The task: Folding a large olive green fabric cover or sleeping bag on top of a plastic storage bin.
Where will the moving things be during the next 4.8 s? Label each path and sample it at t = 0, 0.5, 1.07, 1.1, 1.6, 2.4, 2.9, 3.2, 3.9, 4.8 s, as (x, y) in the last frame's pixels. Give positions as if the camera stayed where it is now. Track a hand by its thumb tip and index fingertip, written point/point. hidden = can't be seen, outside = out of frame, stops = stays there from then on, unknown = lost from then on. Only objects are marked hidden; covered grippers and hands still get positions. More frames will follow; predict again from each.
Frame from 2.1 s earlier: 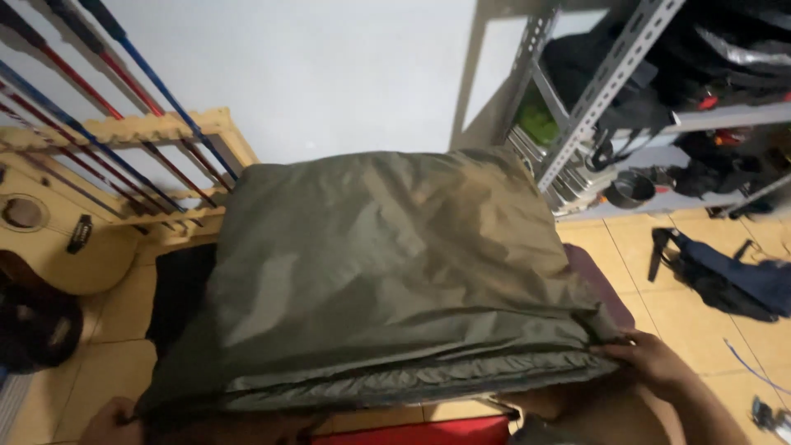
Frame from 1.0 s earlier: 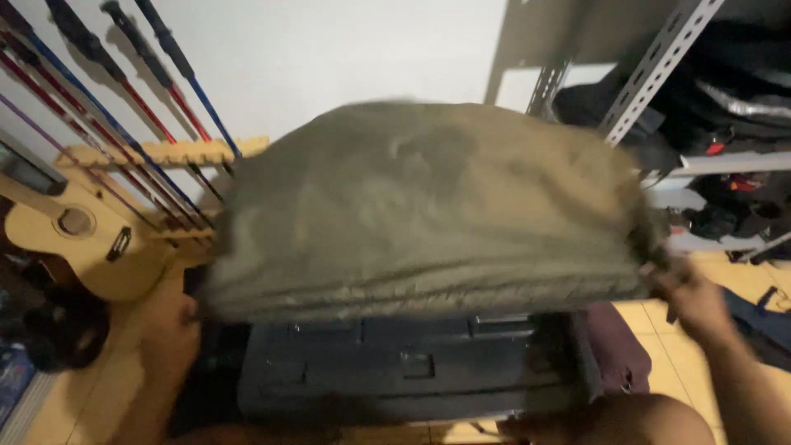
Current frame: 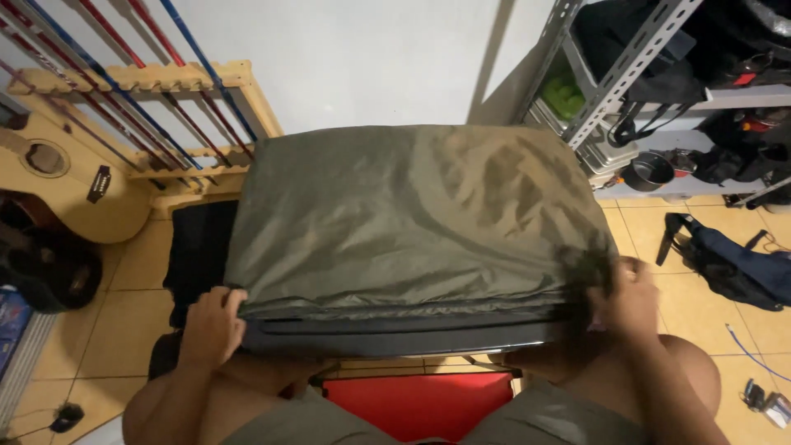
olive green sleeping bag: (418, 222) (415, 223) (412, 225) (412, 226) (405, 234) (408, 234) (406, 234) (406, 234) (410, 234) (413, 276)
left hand: (235, 321)/(242, 300) (246, 308)/(267, 297) (305, 323)/(300, 314) (320, 321)/(314, 313) (395, 300)/(385, 262) (230, 290)/(204, 305) (300, 289)/(297, 258) (406, 285)/(399, 254) (240, 285)/(227, 295) (381, 289)/(372, 259)
right hand: (595, 292)/(610, 260) (605, 302)/(594, 279) (559, 295)/(568, 278) (539, 295)/(552, 279) (481, 272)/(491, 244) (614, 258)/(619, 278) (543, 272)/(546, 265) (426, 281)/(430, 254) (591, 263)/(608, 275) (462, 277)/(461, 254)

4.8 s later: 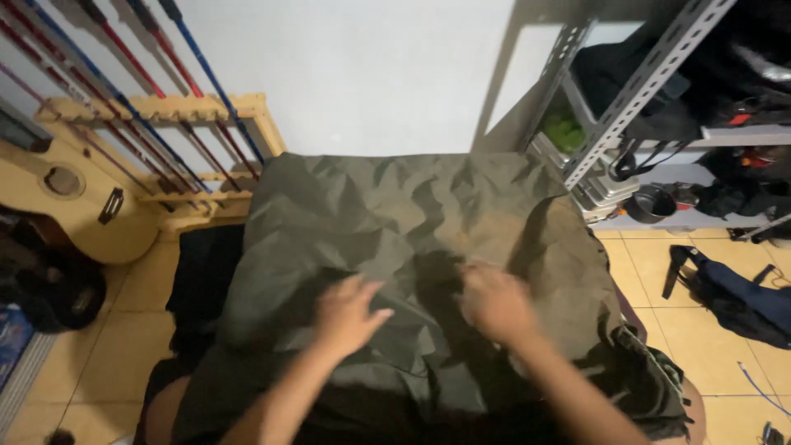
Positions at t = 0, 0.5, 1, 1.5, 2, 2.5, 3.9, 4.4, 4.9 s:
olive green sleeping bag: (418, 299) (416, 295) (412, 296) (419, 297) (430, 298) (421, 308) (420, 261) (432, 254) (434, 263)
left hand: (387, 312)/(378, 281) (308, 289)/(283, 268) (260, 316)/(218, 319) (262, 334)/(224, 335) (232, 377)/(216, 326) (232, 410)/(209, 355) (280, 180)/(270, 178) (416, 223)/(416, 203) (342, 200)/(328, 183)
right hand: (466, 302)/(465, 279) (572, 268)/(605, 261) (574, 289)/(600, 279) (598, 280)/(618, 299) (607, 349)/(631, 298) (657, 386)/(659, 335) (581, 179)/(577, 178) (417, 216)/(419, 199) (534, 204)/(549, 189)

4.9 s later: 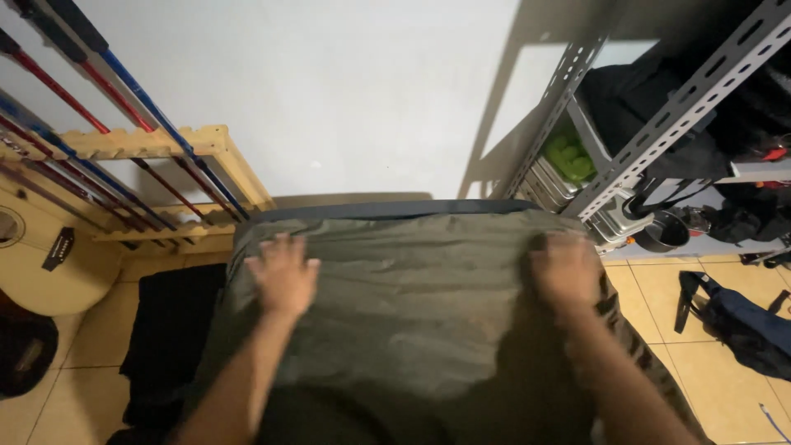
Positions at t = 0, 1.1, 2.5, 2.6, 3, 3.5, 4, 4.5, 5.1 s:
olive green sleeping bag: (426, 331) (422, 424) (415, 355) (409, 351) (410, 352) (423, 346) (416, 354) (412, 354) (402, 352)
left hand: (316, 259)/(300, 238) outside (175, 382)/(170, 383) (163, 387)/(158, 391) (162, 399)/(154, 401) (212, 384)/(234, 358) (192, 406)/(221, 385) (236, 415)/(241, 384) (296, 392)/(301, 362)
right hand: (540, 256)/(557, 239) outside (634, 359)/(647, 351) (642, 359)/(653, 357) (638, 345)/(650, 337) (567, 364)/(579, 357) (581, 394)/(597, 398) (546, 401)/(546, 365) (526, 401)/(544, 361)

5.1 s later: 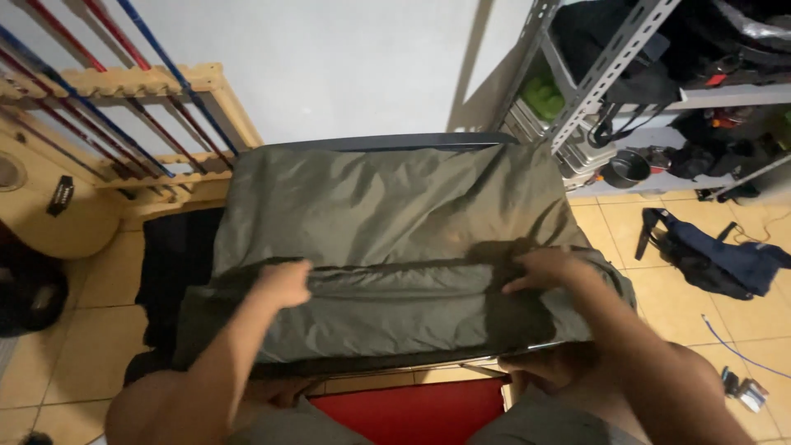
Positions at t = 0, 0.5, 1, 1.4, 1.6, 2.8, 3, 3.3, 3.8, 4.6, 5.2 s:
olive green sleeping bag: (395, 257) (402, 255) (406, 251) (396, 259) (393, 255) (398, 225) (403, 232) (398, 228) (400, 234) (393, 227) (408, 229)
left hand: (305, 292)/(307, 271) (225, 293)/(205, 260) (230, 290)/(198, 299) (218, 239)/(203, 206) (227, 201)/(207, 170) (384, 205)/(386, 179) (327, 191)/(316, 167) (305, 260)/(303, 234) (335, 294)/(333, 274) (256, 287)/(229, 256) (206, 272)/(197, 282)
right hand: (500, 289)/(517, 262) (537, 269)/(548, 249) (564, 264)/(589, 265) (538, 213)/(560, 181) (514, 164)/(538, 142) (406, 202)/(404, 180) (488, 181)/(497, 161) (479, 244)/(476, 214) (462, 288)/(462, 255) (564, 243)/(571, 221) (609, 225)/(605, 260)

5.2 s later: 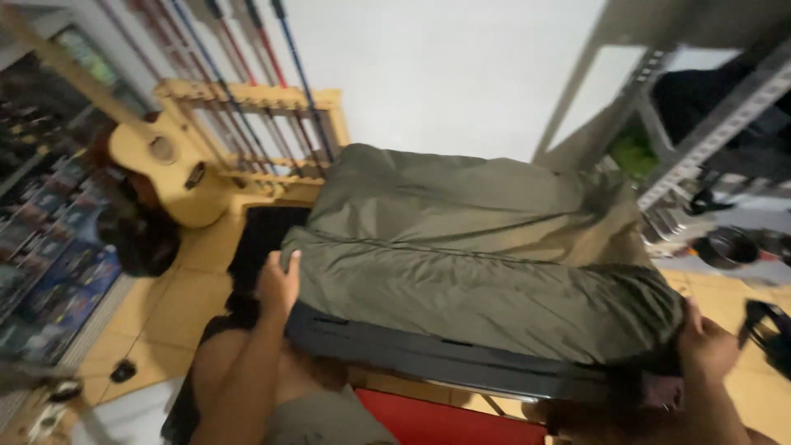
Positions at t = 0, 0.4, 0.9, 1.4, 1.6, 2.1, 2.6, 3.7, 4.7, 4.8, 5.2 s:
olive green sleeping bag: (476, 253) (479, 257) (468, 254) (469, 257) (465, 257) (469, 259) (462, 257) (449, 268) (445, 268) (447, 269) (455, 270)
left hand: (296, 253)/(286, 260) (289, 255)/(278, 260) (291, 255)/(267, 250) (311, 261)/(325, 243) (315, 257)/(323, 246) (307, 251)/(312, 254) (458, 312)/(462, 283) (269, 274)/(234, 280) (416, 295)/(408, 268) (423, 299)/(417, 273) (356, 263)/(351, 256)
right hand: (694, 295)/(684, 333) (726, 301)/(712, 342) (652, 294)/(696, 285) (618, 297)/(606, 271) (620, 295)/(616, 286) (626, 296)/(630, 293) (546, 312)/(553, 283) (627, 320)/(633, 307) (618, 252)/(631, 243) (631, 264)/(644, 270) (620, 272)/(656, 274)

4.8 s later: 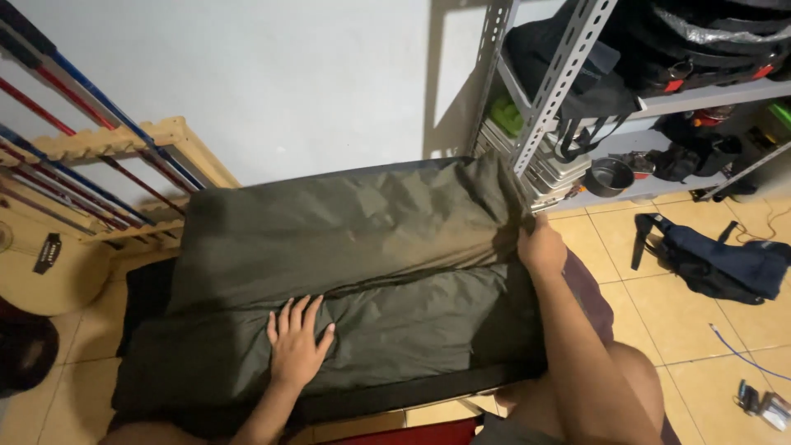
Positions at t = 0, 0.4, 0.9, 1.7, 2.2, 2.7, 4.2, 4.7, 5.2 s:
olive green sleeping bag: (349, 287) (354, 288) (360, 282) (356, 282) (360, 264) (366, 274) (368, 309) stops
left hand: (331, 326)/(319, 300) (245, 312)/(239, 306) (165, 343)/(157, 353) (176, 244)/(180, 205) (212, 225)/(218, 204) (174, 218)/(173, 218) (148, 337)/(168, 315) (146, 317)/(167, 300) (159, 325)/(181, 306)
right hand: (523, 227)/(536, 228) (510, 242)/(544, 232) (517, 263)/(539, 249) (487, 178)/(473, 154) (491, 166)/(490, 155) (526, 173)/(518, 172) (568, 265)/(553, 240) (584, 236)/(585, 224) (502, 325)/(505, 250)

